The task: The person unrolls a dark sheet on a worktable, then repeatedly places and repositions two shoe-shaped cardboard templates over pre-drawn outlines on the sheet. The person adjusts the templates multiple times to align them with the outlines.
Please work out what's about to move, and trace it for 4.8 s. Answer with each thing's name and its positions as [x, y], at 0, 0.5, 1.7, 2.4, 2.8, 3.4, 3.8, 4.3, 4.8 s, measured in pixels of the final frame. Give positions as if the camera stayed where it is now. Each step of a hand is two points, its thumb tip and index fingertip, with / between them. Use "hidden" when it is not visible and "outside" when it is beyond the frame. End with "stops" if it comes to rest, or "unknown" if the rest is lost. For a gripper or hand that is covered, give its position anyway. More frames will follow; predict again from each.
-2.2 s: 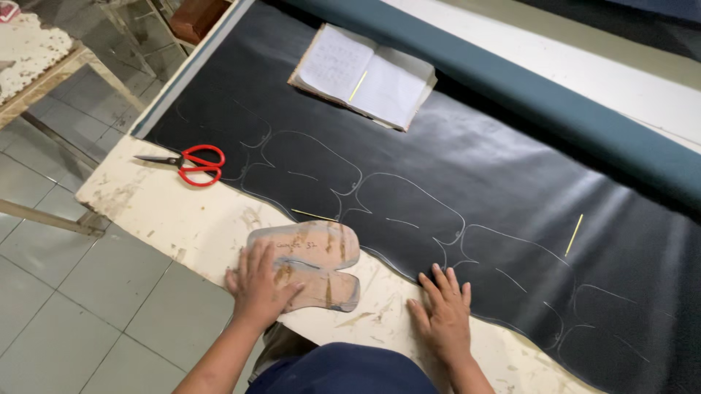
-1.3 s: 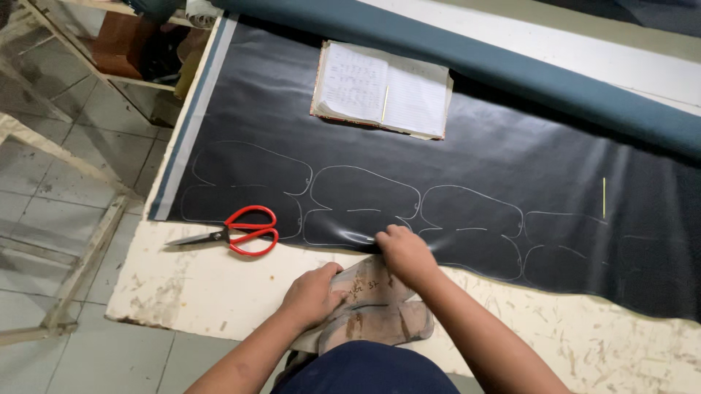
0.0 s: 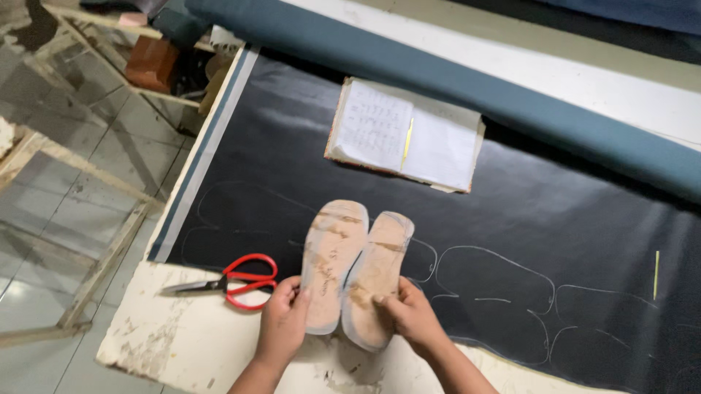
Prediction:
pair of shoe-shaped cardboard templates: [355, 273] [457, 249] [448, 256] stops
red-handled scissors: [230, 285] [232, 281] [267, 133] stops
black leather sheet: [438, 224] [438, 224] [438, 224] [429, 238] [434, 231] [434, 230] [436, 233] [459, 186] [459, 186]
left hand: [307, 288]/[309, 277] [268, 311]/[253, 272] [313, 210]/[313, 178] [358, 280]/[353, 243] [362, 266]/[356, 228] [360, 259]/[355, 220] [355, 264]/[351, 222] [402, 178]/[408, 145] [433, 51]/[436, 18]
right hand: [380, 299]/[376, 284] [475, 272]/[483, 262] [480, 298]/[495, 292] [552, 303]/[586, 294] [553, 293]/[586, 284] [551, 282]/[583, 273] [548, 290]/[580, 281] [464, 256]/[487, 235] [457, 249]/[482, 229]

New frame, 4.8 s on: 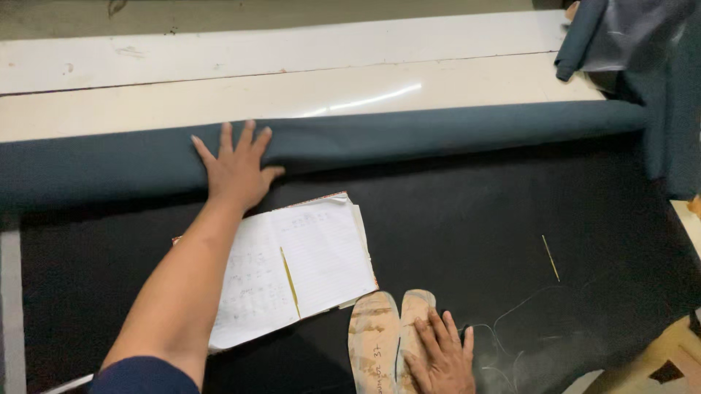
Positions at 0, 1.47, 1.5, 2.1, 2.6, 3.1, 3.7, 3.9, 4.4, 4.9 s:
pair of shoe-shaped cardboard templates: [394, 348] [394, 348] [394, 348] [394, 348] [394, 348] [394, 348] [394, 348] [394, 348] [394, 348] [417, 351]
red-handled scissors: [74, 384] [74, 384] [74, 384] [74, 384] [74, 384] [74, 384] [74, 384] [151, 369] [304, 264] [302, 265]
open notebook: [287, 270] [264, 138] [265, 141] [275, 145] stops
blue-grey roll of sheet material: [329, 142] [298, 93] stops
thin yellow pen refill: [550, 257] [550, 257] [550, 257] [550, 257] [557, 241] [481, 292] [279, 349] [182, 376] [346, 265] [456, 363]
left hand: [278, 169]/[260, 132] [305, 175]/[311, 154] [306, 177]/[312, 155] outside/[334, 389] outside outside outside outside outside outside
right hand: [409, 355]/[421, 319] [414, 359]/[424, 324] [415, 360]/[424, 325] [454, 350]/[454, 326] [557, 259]/[559, 246] [488, 312]/[476, 307] outside/[176, 387] [179, 389]/[172, 361] [332, 276]/[339, 257] [422, 379]/[464, 365]

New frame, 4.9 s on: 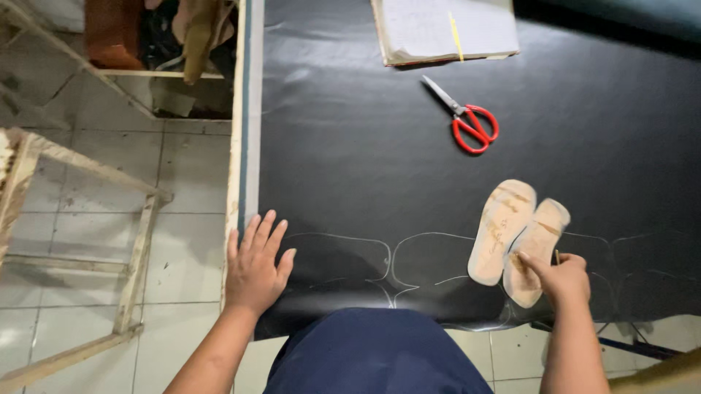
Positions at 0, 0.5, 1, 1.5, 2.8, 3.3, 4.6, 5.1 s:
pair of shoe-shaped cardboard templates: [517, 242] [434, 160] [344, 192] [328, 188] [324, 186] [325, 185] [318, 175] [318, 175]
thin yellow pen refill: [556, 257] [488, 241] [408, 222] [399, 218] [393, 218] [394, 219] hidden hidden
left hand: [291, 252]/[282, 223] [284, 233]/[275, 211] [281, 242]/[268, 211] [272, 234]/[263, 211] [269, 230]/[262, 209] [269, 232]/[263, 210] [348, 247]/[340, 225] [343, 231]/[345, 218]
right hand: [523, 258]/[564, 260] [458, 218]/[457, 201] [387, 240]/[406, 210] [379, 230]/[387, 205] [380, 228]/[384, 202] [379, 226]/[385, 201] [305, 208]/[307, 203] [292, 216]/[291, 214]

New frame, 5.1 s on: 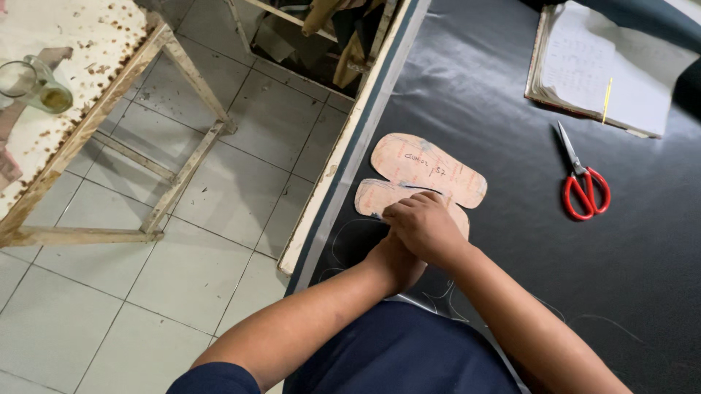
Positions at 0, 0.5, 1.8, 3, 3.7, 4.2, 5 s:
pair of shoe-shaped cardboard templates: [422, 186] [422, 186] [422, 186] [422, 186] [422, 186] [422, 186] [480, 118]
thin yellow pen refill: hidden hidden [502, 187] [419, 238] [425, 190] [476, 207] [540, 172]
left hand: [424, 251]/[427, 239] [413, 250]/[408, 250] [412, 248]/[422, 227] [437, 192]/[430, 221] [418, 229]/[426, 223] [417, 236]/[424, 228] [414, 137]/[413, 112]
right hand: [390, 220]/[387, 217] [356, 177]/[358, 177] [497, 185]/[499, 182] [421, 242]/[423, 238] [436, 193]/[431, 190] [485, 205]/[481, 204] [517, 163]/[518, 164]

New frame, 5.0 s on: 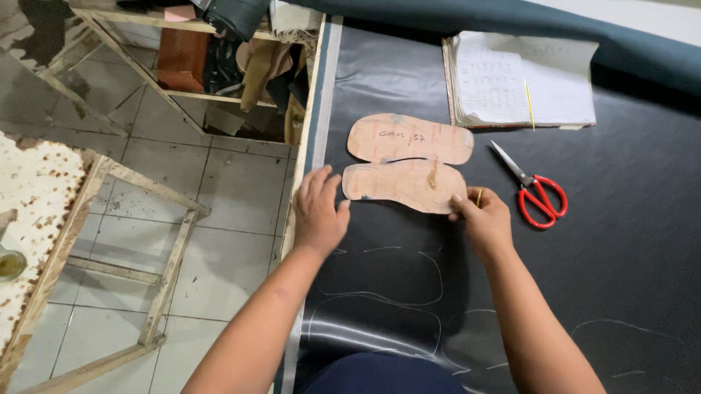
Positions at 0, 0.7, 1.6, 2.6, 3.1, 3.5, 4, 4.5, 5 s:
pair of shoe-shaped cardboard templates: [407, 162] [394, 160] [390, 159] [390, 158] [386, 152] stops
thin yellow pen refill: [479, 198] [466, 197] [462, 197] [454, 195] [393, 186] [337, 178] [364, 153] [390, 131] [413, 110]
left hand: [347, 203]/[339, 180] [335, 195]/[333, 180] [333, 195]/[330, 180] [333, 194]/[330, 179] [405, 226]/[398, 191] [403, 221]/[397, 184] stops
right hand: [454, 196]/[457, 194] [443, 197]/[447, 190] [441, 198]/[445, 192] [439, 196]/[445, 190] [428, 173]/[434, 173] [334, 171]/[336, 168] [340, 143]/[343, 141] [333, 111]/[337, 112] [417, 104]/[421, 104]

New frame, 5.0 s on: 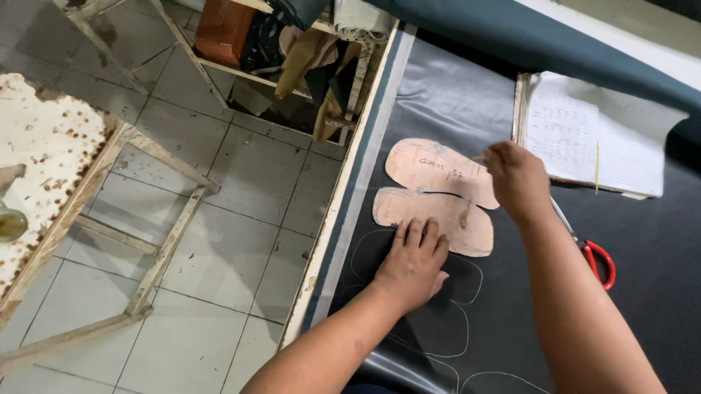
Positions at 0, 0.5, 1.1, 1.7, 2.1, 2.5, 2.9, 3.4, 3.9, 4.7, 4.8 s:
pair of shoe-shaped cardboard templates: [440, 197] [440, 197] [440, 197] [440, 197] [440, 197] [440, 197] [440, 197] [439, 202] [529, 335] [546, 370] [546, 371]
thin yellow pen refill: [480, 158] [511, 208] [502, 258] [399, 234] [458, 201] [437, 195] [473, 200] [501, 251] hidden hidden hidden
left hand: [443, 278]/[444, 235] [445, 282]/[447, 239] [447, 237]/[434, 232] [430, 176]/[434, 215] [427, 239]/[429, 233] [426, 236]/[430, 231] [425, 236]/[431, 230] [422, 245]/[430, 233] [424, 251]/[424, 227] outside/[480, 379] outside/[483, 377]
right hand: [487, 153]/[490, 152] [517, 203]/[518, 204] [505, 258]/[509, 254] [406, 238]/[403, 231] [465, 208]/[461, 205] [452, 196]/[450, 194] [479, 196]/[481, 198] [477, 243]/[489, 245] outside outside outside

